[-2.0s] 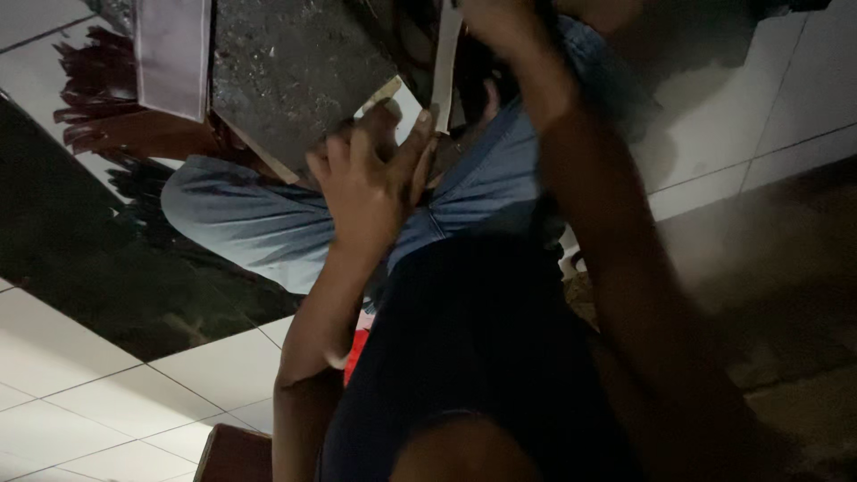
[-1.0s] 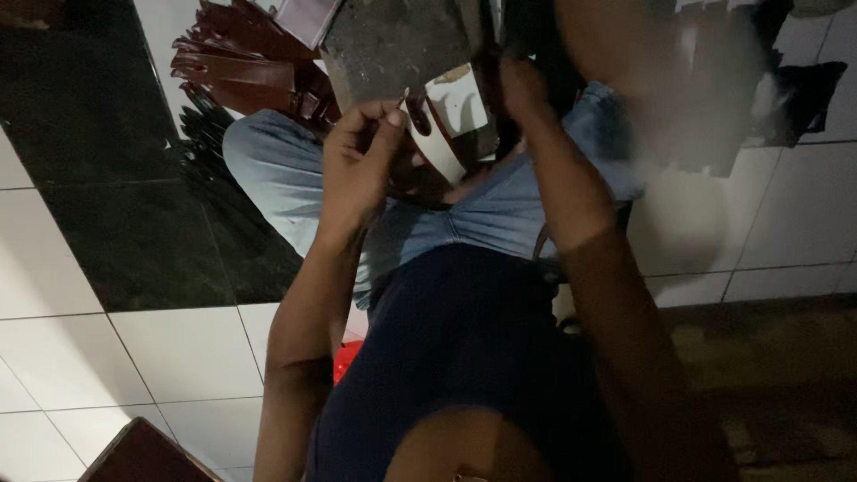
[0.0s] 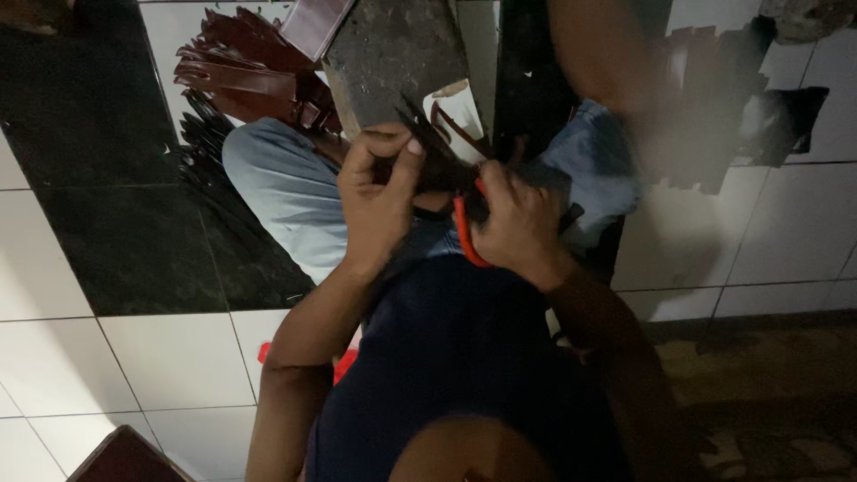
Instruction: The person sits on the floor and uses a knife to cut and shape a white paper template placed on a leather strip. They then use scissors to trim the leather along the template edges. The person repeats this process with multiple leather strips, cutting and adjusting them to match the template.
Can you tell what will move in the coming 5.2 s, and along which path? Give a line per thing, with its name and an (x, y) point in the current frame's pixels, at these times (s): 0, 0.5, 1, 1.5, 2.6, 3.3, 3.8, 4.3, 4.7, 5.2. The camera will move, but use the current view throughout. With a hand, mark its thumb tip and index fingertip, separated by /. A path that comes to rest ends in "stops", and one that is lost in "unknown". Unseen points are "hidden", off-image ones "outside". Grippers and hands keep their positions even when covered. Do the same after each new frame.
red-handled scissors: (462, 185) (469, 187) (462, 188) (481, 197) (473, 187) (612, 160) stops
brown leather strip with white backing: (455, 131) (455, 130) (454, 135) (428, 152) (428, 138) (455, 132) (455, 137) (453, 131) (359, 171) hidden
dark metal hammer: (568, 218) (568, 218) (568, 218) (568, 218) (568, 218) (568, 218) (570, 232) (489, 135) (510, 226) (539, 258)
left hand: (415, 146)/(411, 150) (412, 149)/(410, 143) (413, 154)/(405, 156) (384, 137)/(384, 134) (432, 157)/(425, 154) (461, 135)/(450, 93) (453, 163)/(448, 132) (452, 157)/(447, 128) (342, 147)/(335, 142) (222, 66)/(198, 58)
right hand: (467, 205)/(482, 172) (470, 202)/(485, 172) (475, 209)/(485, 176) (473, 211)/(483, 181) (468, 207)/(482, 183) (562, 235)/(581, 218) (571, 259)/(575, 242) (498, 159)/(510, 113) (545, 249)/(540, 207) (574, 292)/(554, 253)

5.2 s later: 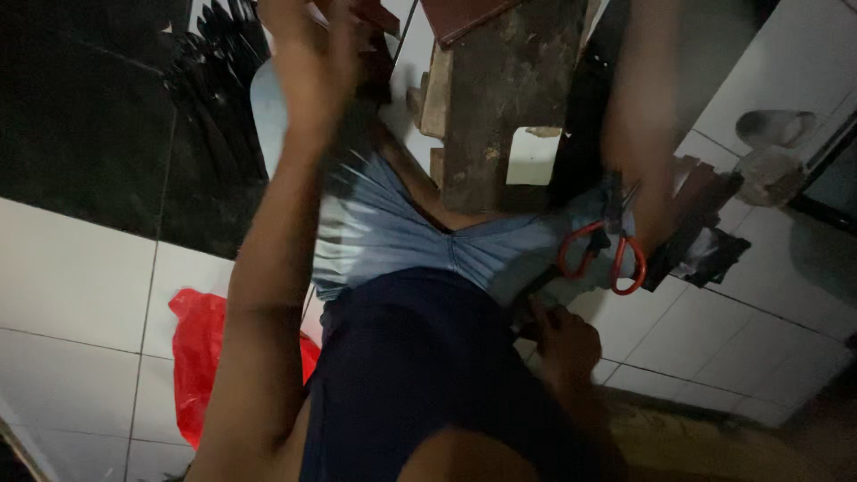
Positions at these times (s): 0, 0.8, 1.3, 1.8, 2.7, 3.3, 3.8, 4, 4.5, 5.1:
brown leather strip with white backing: hidden (518, 134) (462, 164) (461, 166) (515, 179) (526, 182) (521, 181) (515, 180) (536, 197) (535, 200)
left hand: (342, 8)/outside (510, 197)/(517, 138) (510, 175)/(525, 136) (505, 179)/(521, 166) (513, 181)/(528, 171) (532, 182)/(526, 176) (527, 183)/(523, 180) (522, 181)/(528, 176) (528, 184)/(527, 172) (522, 190)/(529, 173)
right hand: (540, 334)/(534, 296) (538, 210)/(532, 191) (530, 156)/(534, 148) (542, 177)/(533, 160) (540, 140)/(534, 151) (539, 123)/(530, 125) (523, 127)/(519, 112) (522, 120)/(517, 112) (539, 183)/(546, 175) (529, 180)/(546, 178)

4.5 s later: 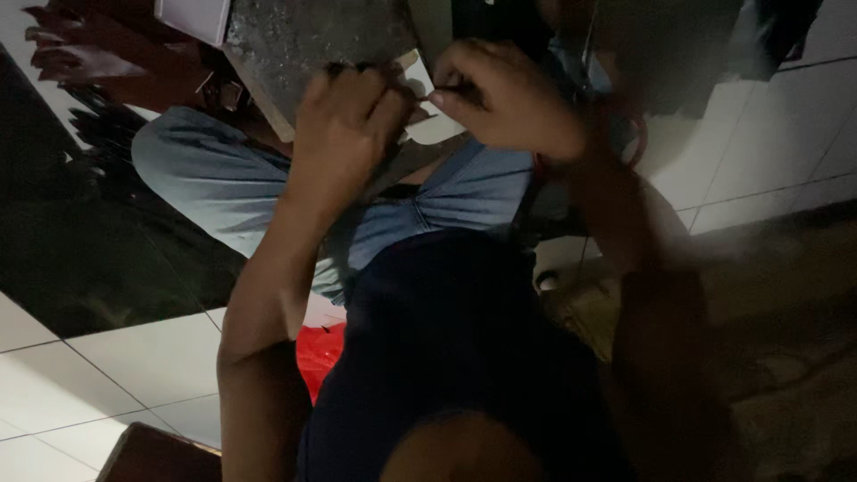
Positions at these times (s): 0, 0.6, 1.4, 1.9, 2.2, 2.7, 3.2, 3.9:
brown leather strip with white backing: (437, 123) (442, 125) (445, 129) (442, 127) (442, 127) (441, 127) (454, 169) (403, 164)
left hand: (414, 116)/(402, 105) (411, 127)/(405, 104) (420, 122)/(404, 112) (419, 122)/(404, 107) (416, 122)/(400, 108) (416, 118)/(402, 107) (416, 133)/(402, 106) (413, 150)/(405, 144)
right hand: (437, 101)/(443, 86) (431, 100)/(452, 86) (432, 105)/(454, 97) (428, 104)/(450, 96) (427, 103)/(451, 97) (426, 102)/(452, 91) (461, 149)/(464, 136) (425, 108)/(417, 89)

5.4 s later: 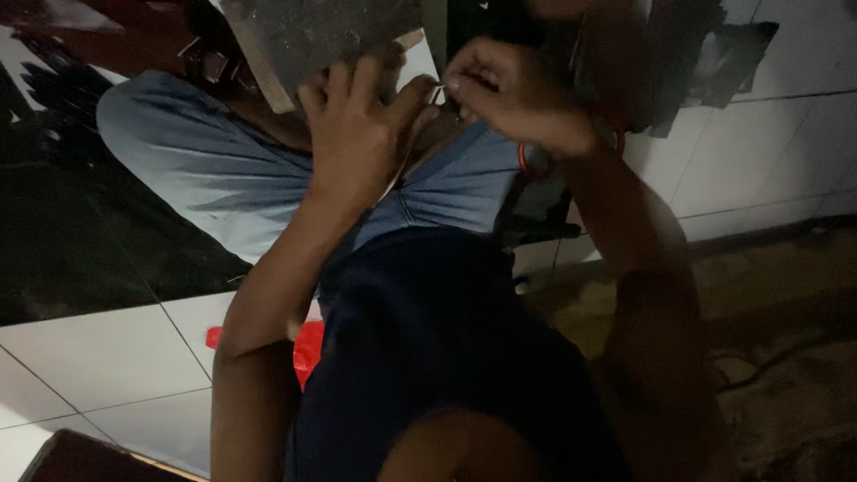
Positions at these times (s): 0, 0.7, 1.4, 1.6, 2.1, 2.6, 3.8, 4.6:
brown leather strip with white backing: (412, 141) (431, 104) (431, 102) (431, 103) (432, 102) (433, 100) (407, 113) (423, 87)
left hand: (429, 112)/(429, 85) (431, 108)/(427, 80) (435, 105)/(429, 86) (433, 106)/(430, 89) (432, 106)/(431, 85) (430, 104)/(424, 85) (427, 110)/(418, 89) (432, 92)/(420, 72)
right hand: (450, 84)/(449, 74) (446, 85)/(459, 85) (440, 82)/(455, 83) (443, 88)/(460, 80) (445, 85)/(461, 82) (443, 81)/(460, 79) (435, 85)/(460, 83) (443, 56)/(442, 67)

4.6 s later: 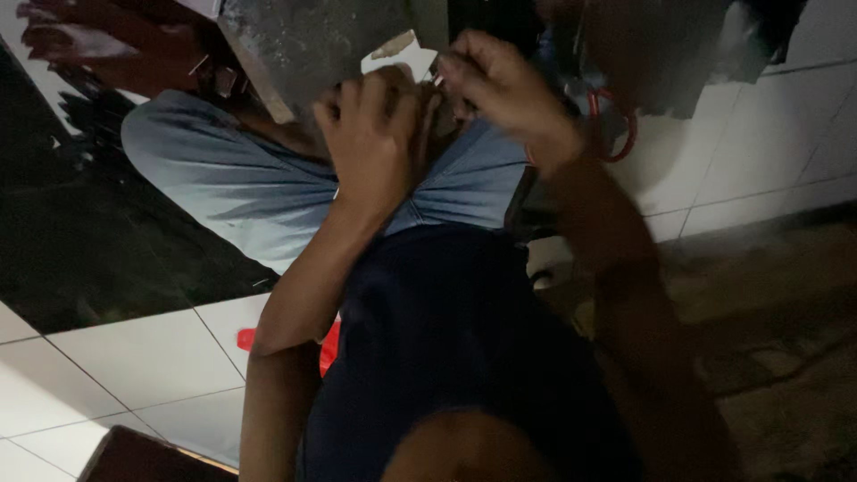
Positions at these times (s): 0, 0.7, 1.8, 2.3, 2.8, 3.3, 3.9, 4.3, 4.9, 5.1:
brown leather strip with white backing: (422, 96) (425, 96) (431, 88) (431, 68) (430, 117) (429, 126) (424, 130) stops
dark metal hammer: (522, 204) (522, 204) (522, 204) (522, 204) (522, 204) (514, 189) (464, 119) (481, 98) (480, 100) (536, 188)
left hand: (430, 102)/(416, 83) (437, 105)/(422, 97) (428, 107)/(422, 85) (432, 102)/(437, 80) (421, 120)/(417, 80) (425, 127)/(407, 81) (428, 128)/(396, 90) (422, 132)/(406, 92) (421, 129)/(418, 95) (398, 141)/(412, 96)
right hand: (440, 64)/(442, 74) (438, 62)/(445, 79) (446, 55)/(445, 65) (449, 33)/(438, 44) (530, 246)/(537, 207) (516, 196)/(503, 159) (473, 140)/(473, 107) (464, 126)/(468, 90) (476, 128)/(474, 105) (543, 210)/(554, 193)

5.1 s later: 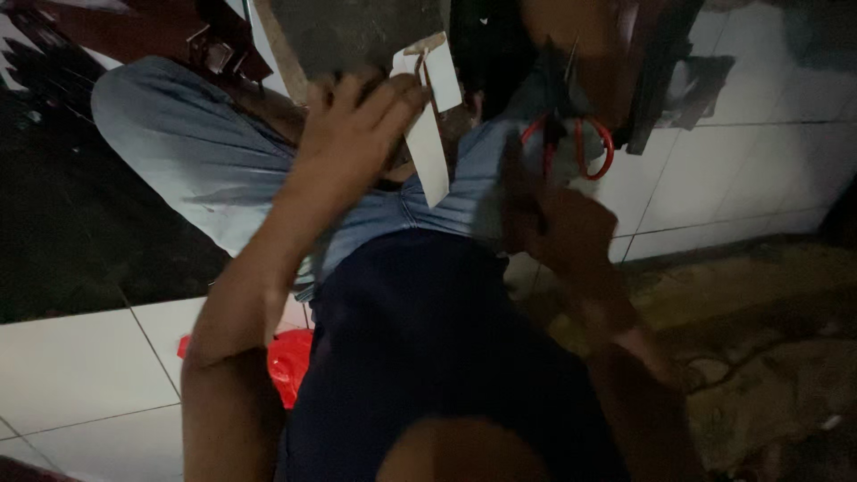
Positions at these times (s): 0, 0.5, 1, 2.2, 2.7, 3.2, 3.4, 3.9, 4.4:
brown leather strip with white backing: (424, 131) (456, 101) (443, 91) (472, 70) (467, 65) (468, 60) (467, 60) (459, 60) (453, 55)
dark metal hammer: (522, 194) (555, 203) (555, 203) (526, 190) (487, 113) (487, 106) (494, 100) (475, 123) (476, 116)
left hand: (397, 140)/(417, 96) (425, 117)/(421, 88) (409, 123)/(423, 100) (417, 117)/(434, 101) (417, 112)/(428, 97) (417, 112)/(428, 93) (406, 116)/(419, 94) (423, 118)/(419, 102) (420, 109)/(417, 101)
right hand: (524, 216)/(534, 201) (480, 145)/(478, 123) (447, 117)/(435, 99) (522, 212)/(509, 179) (475, 141)/(474, 127) (474, 124)/(474, 110) (481, 114)/(475, 98) (463, 138)/(465, 128) (465, 132)/(464, 118)

